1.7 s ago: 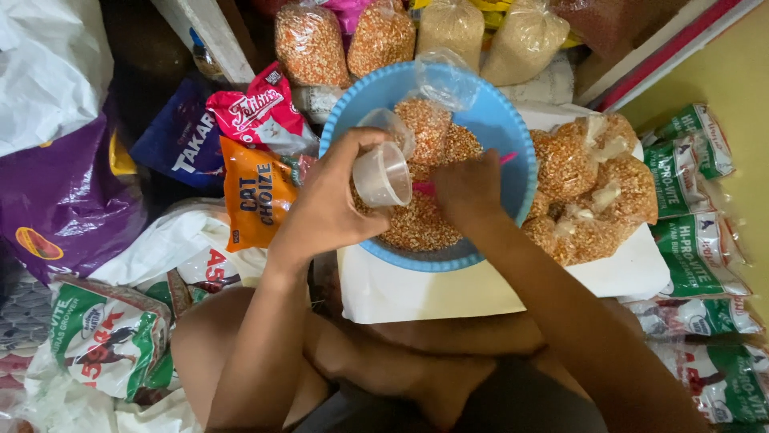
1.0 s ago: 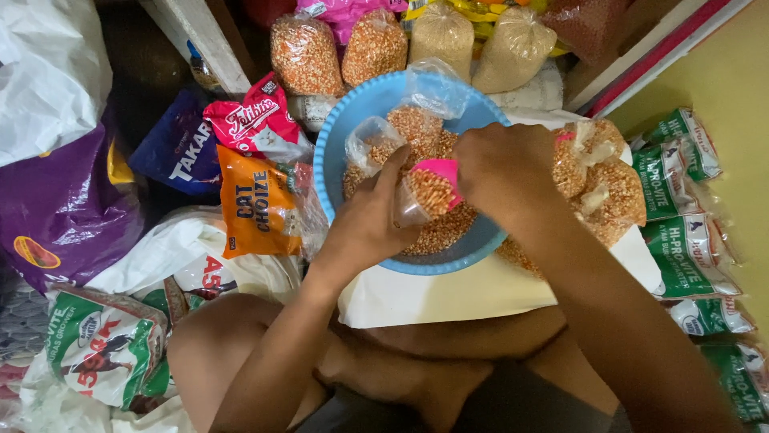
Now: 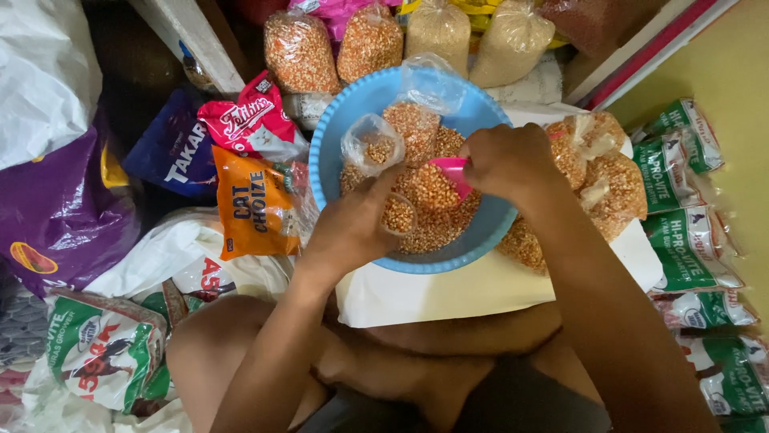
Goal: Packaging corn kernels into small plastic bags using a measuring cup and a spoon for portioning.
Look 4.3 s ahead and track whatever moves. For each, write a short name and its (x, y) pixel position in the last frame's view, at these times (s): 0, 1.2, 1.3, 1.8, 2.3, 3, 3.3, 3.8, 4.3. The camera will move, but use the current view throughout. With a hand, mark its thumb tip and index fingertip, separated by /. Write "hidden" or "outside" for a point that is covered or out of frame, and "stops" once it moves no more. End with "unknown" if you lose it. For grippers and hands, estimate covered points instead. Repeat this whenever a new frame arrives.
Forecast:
clear plastic measuring cup: (398, 214) (401, 220) (401, 222) (406, 210) (429, 165) (402, 159) (391, 157) (395, 146) (391, 198)
pink plastic scoop: (447, 180) (446, 183) (431, 191) (443, 204) (420, 211) (420, 211) (420, 211) (420, 211) (438, 198)
left hand: (392, 241)/(401, 163) (395, 243)/(406, 155) (397, 243)/(405, 155) (403, 235)/(408, 137) (364, 170)/(373, 111) (369, 162)/(382, 138) (367, 180)/(375, 136) (359, 181)/(373, 127) (399, 230)/(402, 171)
right hand: (472, 169)/(482, 176) (489, 170)/(486, 183) (469, 179)/(471, 191) (482, 202)/(474, 202) (408, 214)/(431, 138) (398, 193)/(410, 140) (386, 189)/(392, 136) (403, 175)/(396, 116) (426, 201)/(423, 161)

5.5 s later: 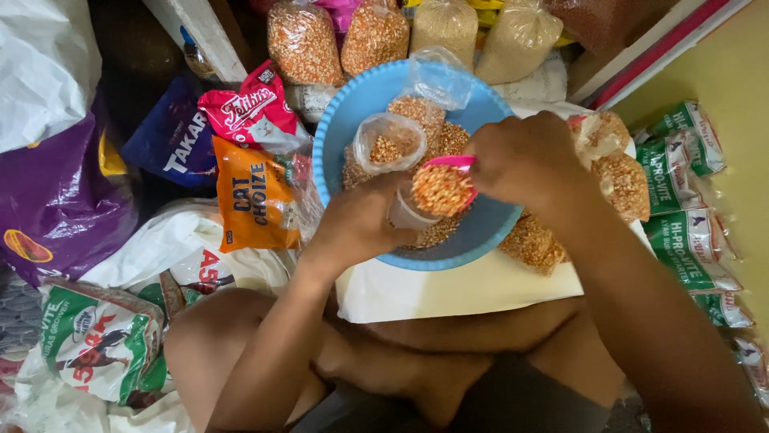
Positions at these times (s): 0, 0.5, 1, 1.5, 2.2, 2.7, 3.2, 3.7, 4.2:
clear plastic measuring cup: (413, 210) (408, 207) (410, 215) (414, 213) (412, 218) (416, 213) (415, 173) (470, 152) (408, 156)
pink plastic scoop: (447, 183) (437, 193) (458, 174) (462, 163) (459, 170) (469, 174) (442, 203) stops
clear plastic bag with rolled rim and corn: (389, 146) (389, 146) (389, 146) (389, 146) (389, 146) (389, 146) (389, 146) (389, 146) (382, 130)
left hand: (419, 237)/(412, 180) (409, 234)/(412, 181) (403, 245)/(412, 192) (412, 241)/(405, 191) (402, 244)/(408, 192) (420, 244)/(418, 181) (431, 208)/(402, 139) (377, 169)/(373, 128) (375, 157)/(388, 127)
right hand: (486, 168)/(493, 180) (460, 181)/(466, 195) (499, 174)/(494, 174) (509, 176)/(506, 165) (493, 161)/(495, 166) (514, 185)/(503, 170) (463, 151)/(457, 117) (447, 193)/(480, 127) (393, 187)/(416, 133)

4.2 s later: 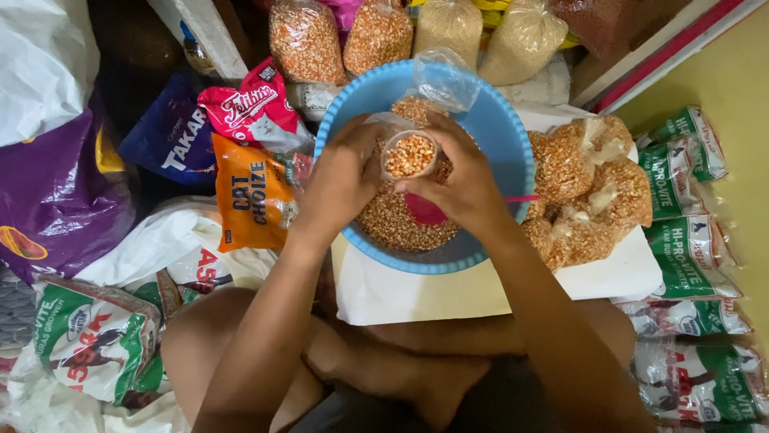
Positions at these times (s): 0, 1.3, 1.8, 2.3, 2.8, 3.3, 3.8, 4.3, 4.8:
clear plastic measuring cup: (410, 156) (426, 147) (397, 214) (393, 217) (413, 213) (407, 214) stops
pink plastic scoop: (427, 206) (427, 206) (436, 201) (434, 210) (443, 191) (435, 200) (455, 179) (465, 166) (448, 195)
left hand: (377, 156)/(390, 127) (385, 198)/(397, 117) (402, 252)/(396, 188) (388, 245)/(400, 187) (412, 241)/(406, 172) (404, 239)/(413, 182) (413, 250)/(402, 200) (406, 236)/(402, 177) (400, 239)/(406, 187)
right hand: (394, 187)/(418, 134) (437, 188)/(458, 121) (475, 202)/(471, 205) (462, 213)/(442, 206) (475, 177)/(479, 196) (458, 189)/(455, 196) (498, 165)/(487, 171) (510, 167)/(503, 170) (485, 188)/(482, 191)

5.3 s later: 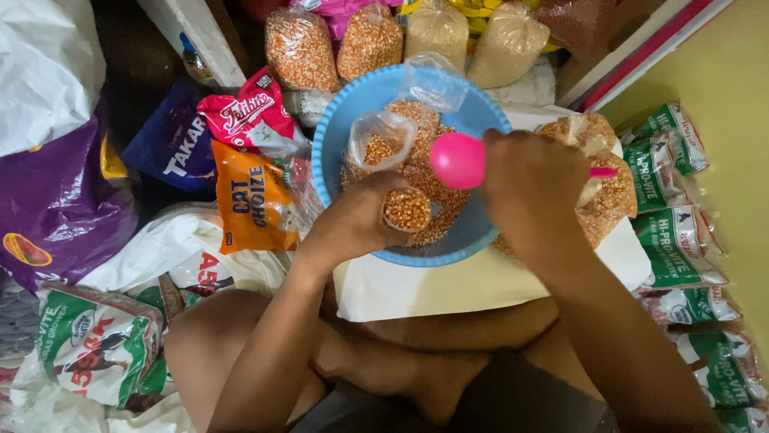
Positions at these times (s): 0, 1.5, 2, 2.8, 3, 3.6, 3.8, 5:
clear plastic measuring cup: (406, 210) (427, 181) (402, 150) (406, 215) (407, 212) (428, 181) (415, 205) (415, 210)
pink plastic scoop: (459, 160) (444, 205) stops
left hand: (412, 243)/(409, 186) (372, 166)/(378, 143) (367, 174)/(377, 129) (354, 158)/(373, 124) (357, 141)/(378, 109) (371, 159)/(377, 126) (355, 156)/(359, 124) (274, 218)/(279, 207)
right hand: (509, 157)/(498, 157) (399, 218)/(440, 167) (391, 173)/(418, 124) (408, 235)/(400, 197) (407, 232)/(420, 202) (418, 208)/(445, 195) (412, 227)/(434, 205) (401, 339)/(407, 339)

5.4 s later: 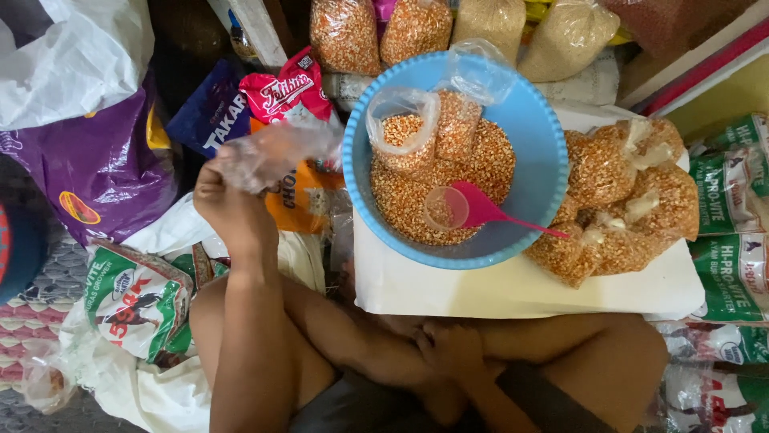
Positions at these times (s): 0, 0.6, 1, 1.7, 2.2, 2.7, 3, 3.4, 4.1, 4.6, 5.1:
clear plastic measuring cup: (446, 208) (446, 208) (446, 208) (446, 208) (446, 208) (452, 209) (455, 209) (460, 209) (440, 193) (419, 182) (410, 202)
thin clear plastic bag: (276, 154) (407, 190) (455, 198) (449, 246) (447, 261) (450, 220) (475, 166) (524, 131) (499, 158) stops
left hand: (241, 152)/(241, 163) (415, 278)/(421, 248) (431, 244)/(442, 239) (408, 253)/(403, 248) (411, 297)/(412, 304) (448, 259)/(446, 220) (469, 187)/(458, 178) (431, 211)/(441, 205) (434, 218)/(432, 204) (422, 213)/(421, 165) (419, 235)/(426, 177)
right hand: (416, 334)/(430, 340) (430, 339)/(464, 309) (494, 247)/(504, 238) (437, 290)/(453, 255) (472, 263)/(480, 238) (468, 230)/(454, 228) (493, 181)/(503, 176) (549, 131)/(542, 139) (494, 212)/(503, 193) (480, 212)/(479, 216) (504, 190)/(502, 191)

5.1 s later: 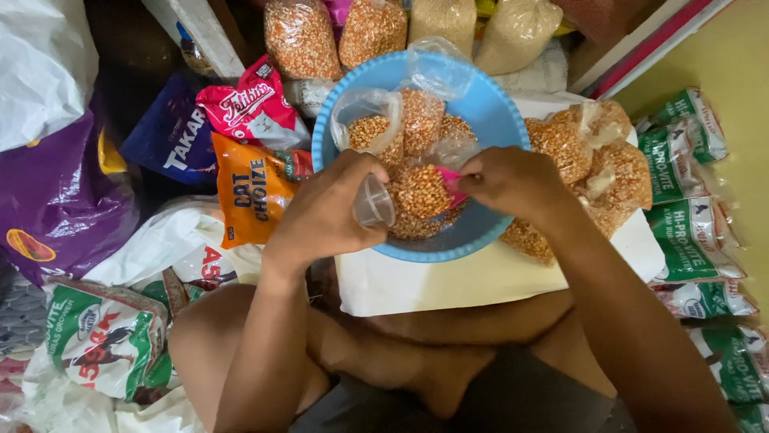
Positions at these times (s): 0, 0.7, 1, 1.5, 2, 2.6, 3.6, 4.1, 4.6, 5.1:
clear plastic measuring cup: (373, 202) (394, 187) (385, 175) (383, 175) (397, 188) (398, 186) (504, 161) (538, 181) (492, 180) (489, 151)
pink plastic scoop: (437, 189) (448, 165) (431, 205) (428, 189) (433, 170) (425, 160) (445, 215) stops
thin clear plastic bag: (454, 150) (454, 150) (454, 150) (454, 150) hidden hidden (462, 166) (466, 151) (454, 154) (471, 150)
left hand: (384, 235)/(385, 177) (405, 210)/(394, 137) (392, 198)/(382, 128) (399, 197)/(380, 127) (409, 215)/(395, 138) (414, 213)/(390, 130) (444, 156)/(437, 132) (441, 140)/(462, 125) (433, 159)/(440, 151) (464, 161)/(478, 143)
right hand: (463, 182)/(463, 182) (503, 163)/(498, 177) (467, 198)/(458, 207) (453, 185)/(453, 188) (473, 160)/(470, 174) (470, 165)/(470, 174) (462, 198)/(519, 111) (504, 205)/(574, 142) (462, 213)/(501, 146) (479, 175)/(490, 110)

